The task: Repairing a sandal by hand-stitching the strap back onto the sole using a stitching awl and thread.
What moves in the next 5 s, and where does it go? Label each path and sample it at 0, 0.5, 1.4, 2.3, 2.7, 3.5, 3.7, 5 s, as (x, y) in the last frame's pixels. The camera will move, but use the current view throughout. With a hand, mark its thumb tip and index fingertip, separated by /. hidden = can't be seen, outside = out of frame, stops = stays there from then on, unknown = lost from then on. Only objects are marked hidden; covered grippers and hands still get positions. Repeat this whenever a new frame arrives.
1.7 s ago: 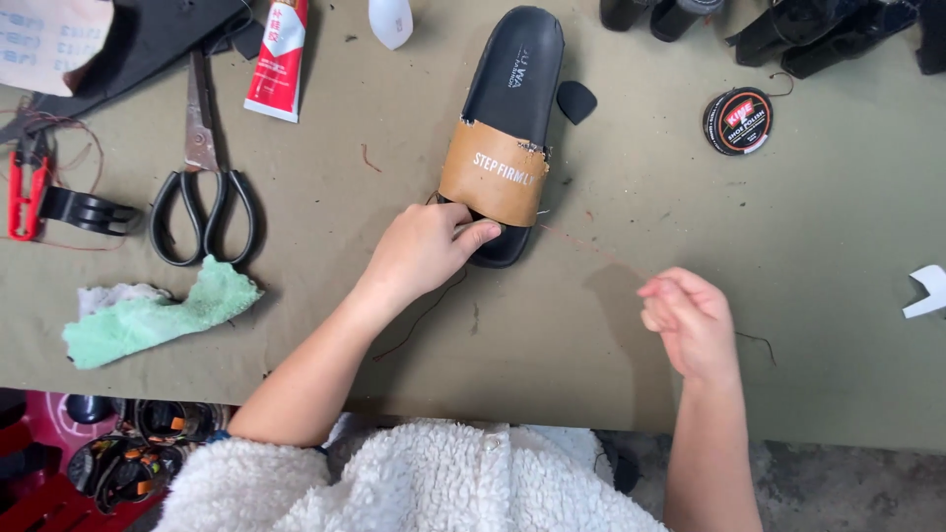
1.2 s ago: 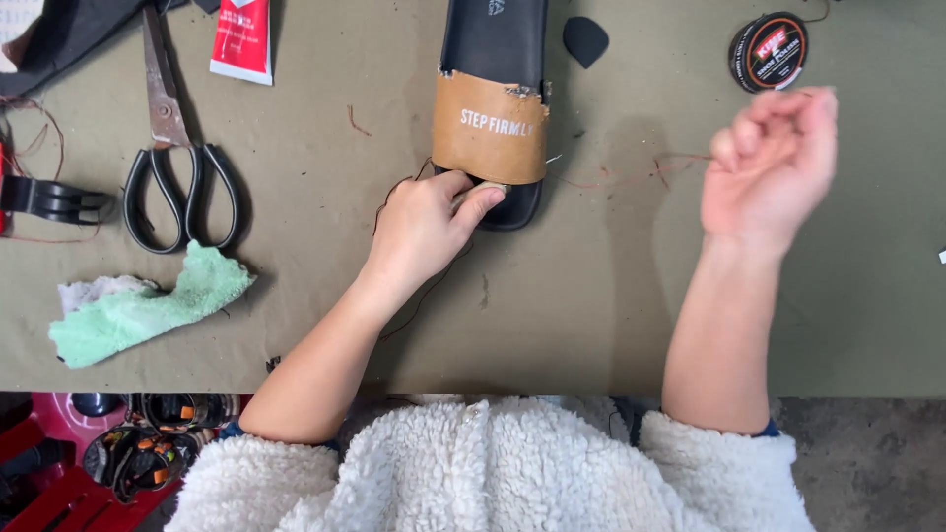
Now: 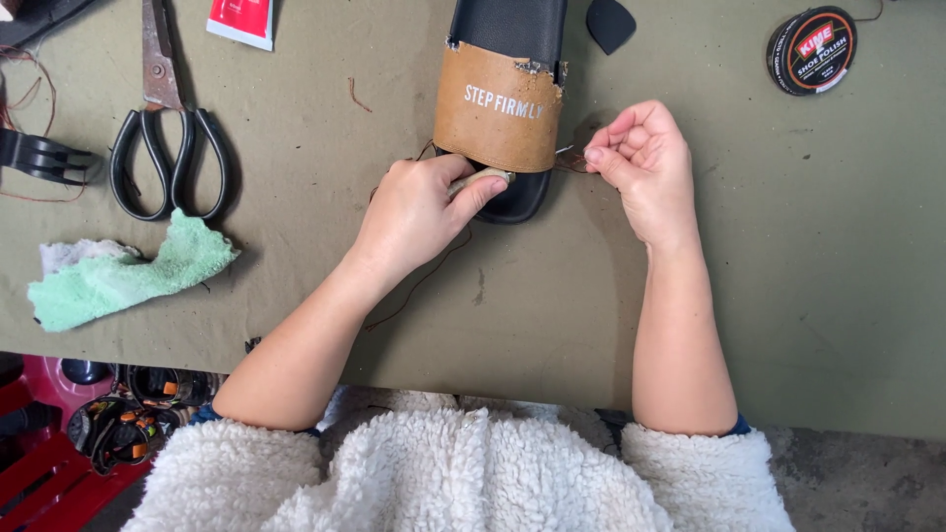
black slide sandal with tan strap: (501, 71) (502, 69) (506, 63) (497, 76) (482, 85) (469, 101) (466, 99) (460, 108)
wooden-handled stitching awl: (482, 177) (481, 177) (487, 176) (498, 184) (481, 194) (473, 212) (476, 207) (454, 228)
reddish-brown stitching thread: (579, 163) (577, 158) (588, 168) (662, 191) (654, 196) (653, 198) (656, 191) (646, 201)
left hand: (494, 183)/(475, 192) (494, 182)/(475, 193) (505, 183)/(479, 196) (476, 201)/(454, 201) (479, 174)/(486, 217) (464, 190)/(477, 234) (473, 236)/(437, 234) (458, 247)/(426, 257)
right hand: (588, 149)/(611, 131) (590, 146)/(608, 123) (602, 173)/(587, 155) (546, 176)/(563, 165) (549, 169)/(554, 164) (543, 169)/(550, 181) (542, 166)/(546, 185) (529, 173)/(541, 182)

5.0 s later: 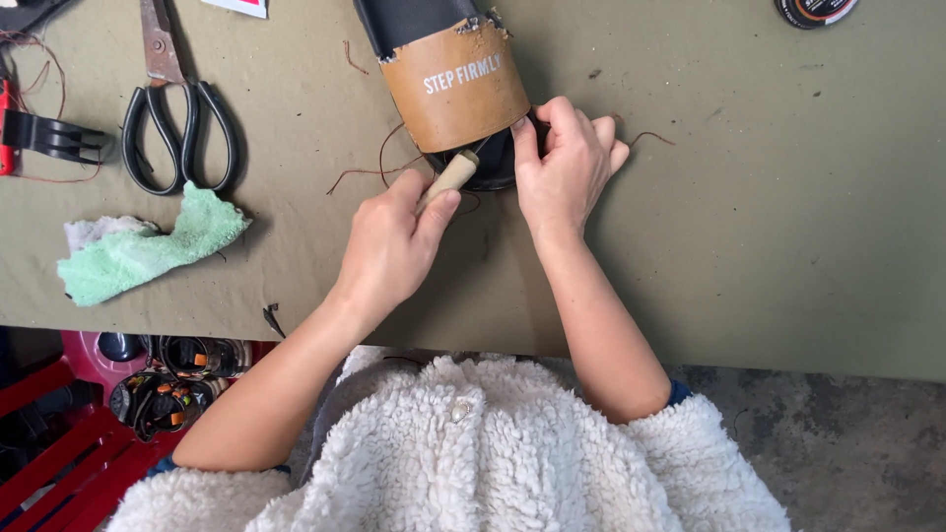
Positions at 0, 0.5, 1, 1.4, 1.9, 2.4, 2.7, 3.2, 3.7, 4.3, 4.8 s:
black slide sandal with tan strap: (449, 56) (448, 57) (444, 62) (440, 68) (446, 78) (454, 82) (450, 72) stops
wooden-handled stitching awl: (449, 177) (418, 224) (435, 197) (416, 192) (407, 185) (411, 169) (402, 176) (409, 173) (419, 167) (424, 185) (421, 170)
reddish-brown stitching thread: (639, 137) (375, 168) (375, 168) (375, 168) (375, 168) (437, 242) (431, 244) (431, 241) (432, 242) (446, 228) (438, 239)
left hand: (454, 196)/(424, 209) (413, 238)/(395, 271) (434, 210)/(405, 243) (415, 205)/(394, 237) (409, 197)/(387, 225) (409, 182)/(376, 206) (405, 184)/(367, 209) (411, 185)/(382, 203) (420, 184)/(373, 199) (417, 202)/(372, 221) (420, 187)/(376, 208)
right hand: (523, 120)/(535, 129) (520, 124)/(558, 89) (507, 106)/(503, 20) (461, 88)/(478, 33) (511, 138)/(496, 132) (505, 121)/(506, 127) (508, 125)/(504, 118) (511, 139)/(499, 133) (515, 135)/(499, 131) (522, 135)/(508, 127) (522, 133)/(508, 129)

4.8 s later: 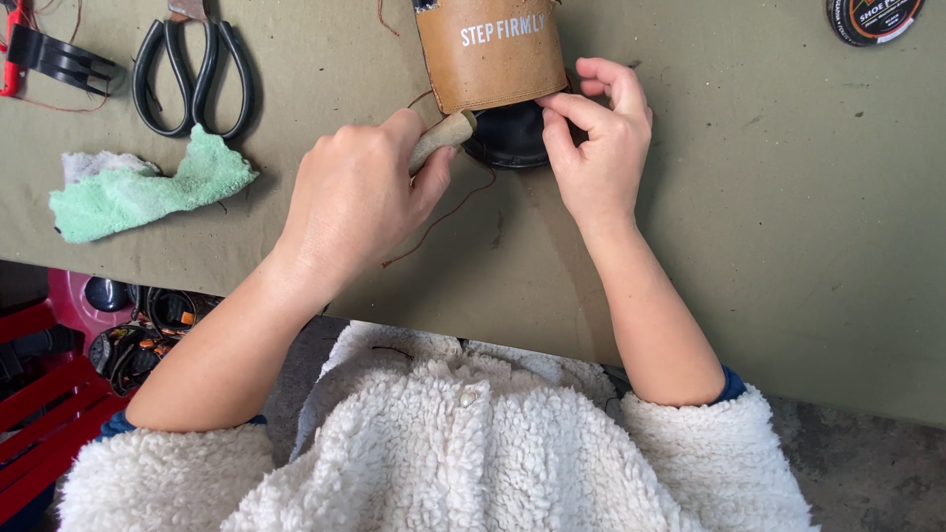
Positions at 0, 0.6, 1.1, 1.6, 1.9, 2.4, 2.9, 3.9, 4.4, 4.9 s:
wooden-handled stitching awl: (445, 134) (445, 140) (446, 152) (449, 160) (443, 161) (446, 161) (454, 168) (440, 151) (442, 135) (432, 143)
reddish-brown stitching thread: (454, 210) (456, 209) (470, 193) (470, 193) (470, 193) (470, 193) (470, 193) (468, 199) (469, 198) (457, 207)
left hand: (441, 152)/(392, 169) (439, 158)/(392, 172) (440, 171)/(399, 185) (441, 167)/(413, 210) (430, 166)/(430, 206) (431, 159)/(438, 201) (441, 169)/(449, 210) (436, 173)/(409, 192) (434, 157)/(402, 158) (424, 162)/(387, 168)
right hand: (554, 112)/(539, 105) (538, 110)/(534, 114) (540, 112)/(536, 112) (531, 119)/(534, 112) (521, 123)/(530, 117) (521, 125)/(531, 117) (521, 125)/(531, 115) (531, 119)/(531, 109) (537, 117)/(531, 106) (539, 112)/(535, 107)

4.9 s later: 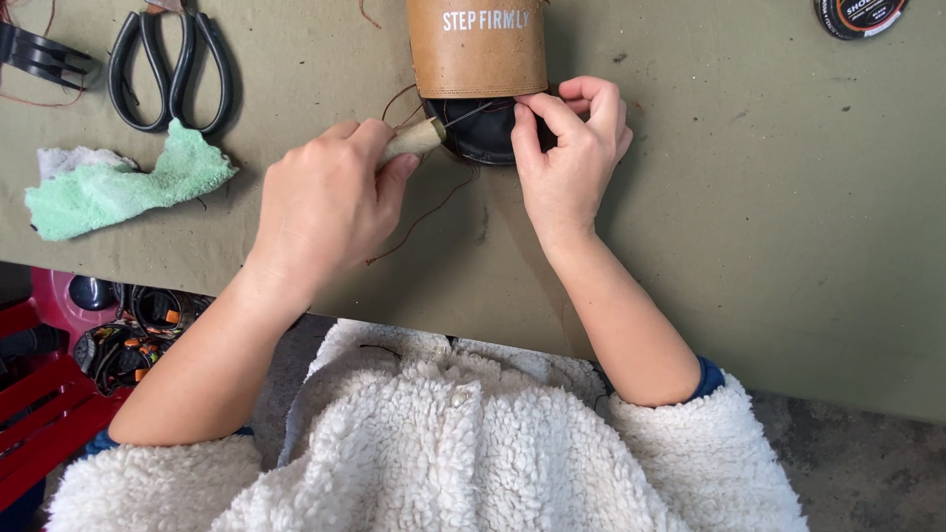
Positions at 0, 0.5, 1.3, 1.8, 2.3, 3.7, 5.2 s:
black slide sandal with tan strap: (477, 27) (472, 25) (476, 21) (475, 20) (472, 22) (512, 66) (491, 95)
wooden-handled stitching awl: (414, 140) (402, 136) (413, 120) (415, 122) (423, 123) outside (515, 13)
reddish-brown stitching thread: (438, 205) (430, 209) (434, 207) (434, 204) (434, 202) (578, 128) (560, 107)
left hand: (406, 160)/(369, 166) (391, 150)/(360, 171) (402, 125)/(377, 136) (401, 132)/(368, 141) (407, 120)/(391, 145) (532, 5)/(478, 26) (536, 27)/(481, 41)
right hand: (523, 109)/(520, 104) (521, 110)/(519, 104) (522, 110)/(524, 104) (522, 111)/(523, 108) (530, 114)/(526, 105) (621, 109)/(617, 111) (677, 30)/(639, 53)

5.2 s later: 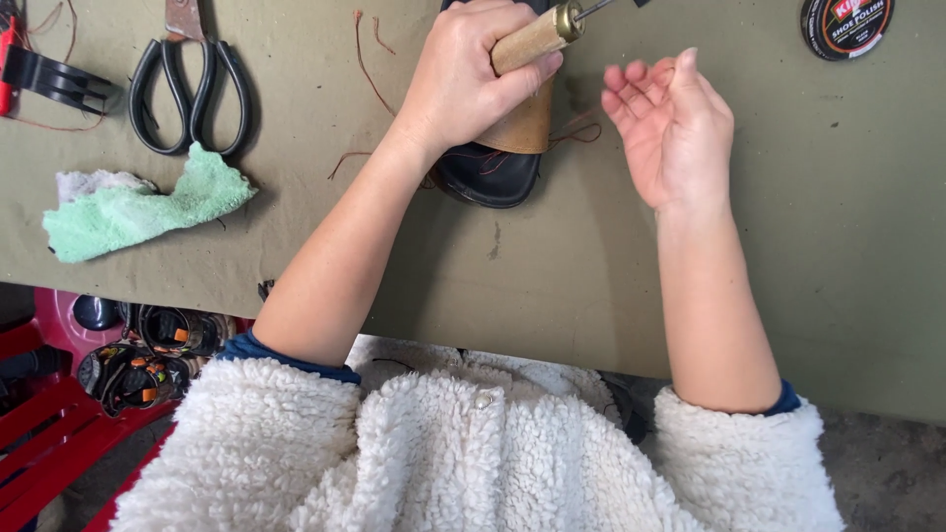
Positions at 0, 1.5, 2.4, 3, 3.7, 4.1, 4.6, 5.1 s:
black slide sandal with tan strap: (514, 118) (506, 56) (501, 55) (502, 51) (500, 46) (502, 48) (501, 49) (506, 99)
wooden-handled stitching awl: (534, 40) hidden (351, 92) stops
reddish-brown stitching thread: (582, 130) (612, 143) (569, 140) (563, 146) (564, 148) (552, 148) (555, 142) (561, 144)
left hand: (554, 54)/(502, 67) (464, 13)/(445, 24) (463, 167)/(479, 168) (498, 164)/(489, 153) (461, 153)/(470, 164) (438, 143)/(445, 161) (391, 100)/(385, 110) (595, 67)/(541, 45)
right hand: (685, 55)/(649, 76) (676, 122)/(656, 126) (572, 155)/(558, 123) (551, 161)/(553, 124) (530, 161)/(545, 114) (534, 159)/(541, 122) (566, 146)/(554, 123) (586, 151)/(545, 141)

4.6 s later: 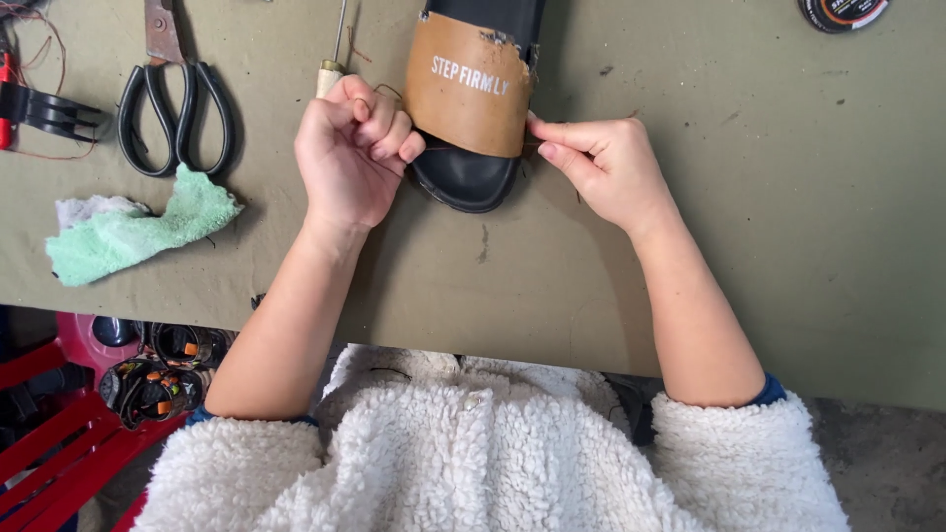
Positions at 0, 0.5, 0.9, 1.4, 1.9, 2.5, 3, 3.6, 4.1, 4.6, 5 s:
black slide sandal with tan strap: (473, 53) (485, 103) (475, 92) (476, 87) (475, 86) (491, 78) (464, 58) (472, 55) (460, 59) stops
reddish-brown stitching thread: (531, 145) (541, 146) (548, 141) (607, 146) (649, 137) (617, 130) (689, 74) (698, 65) (705, 62) (531, 147) (523, 140)
left hand: (361, 114)/(354, 124) (573, 63)/(517, 45) (521, 62)/(539, 34) (520, 67)/(531, 48) (527, 68)/(530, 48) outside (451, 186)/(481, 167) (460, 186)/(454, 189) (428, 162)/(406, 170) (333, 99)/(331, 122) (337, 94)/(337, 117)
right hand: (548, 147)/(535, 124) (568, 150)/(527, 142) (571, 151)/(535, 120) (686, 160)/(665, 112) (772, 141)/(777, 72) (710, 124)/(697, 100) (508, 201)/(575, 51) (480, 191)/(543, 74) (498, 174)/(530, 71) (557, 146)/(548, 175) (640, 110)/(623, 130)

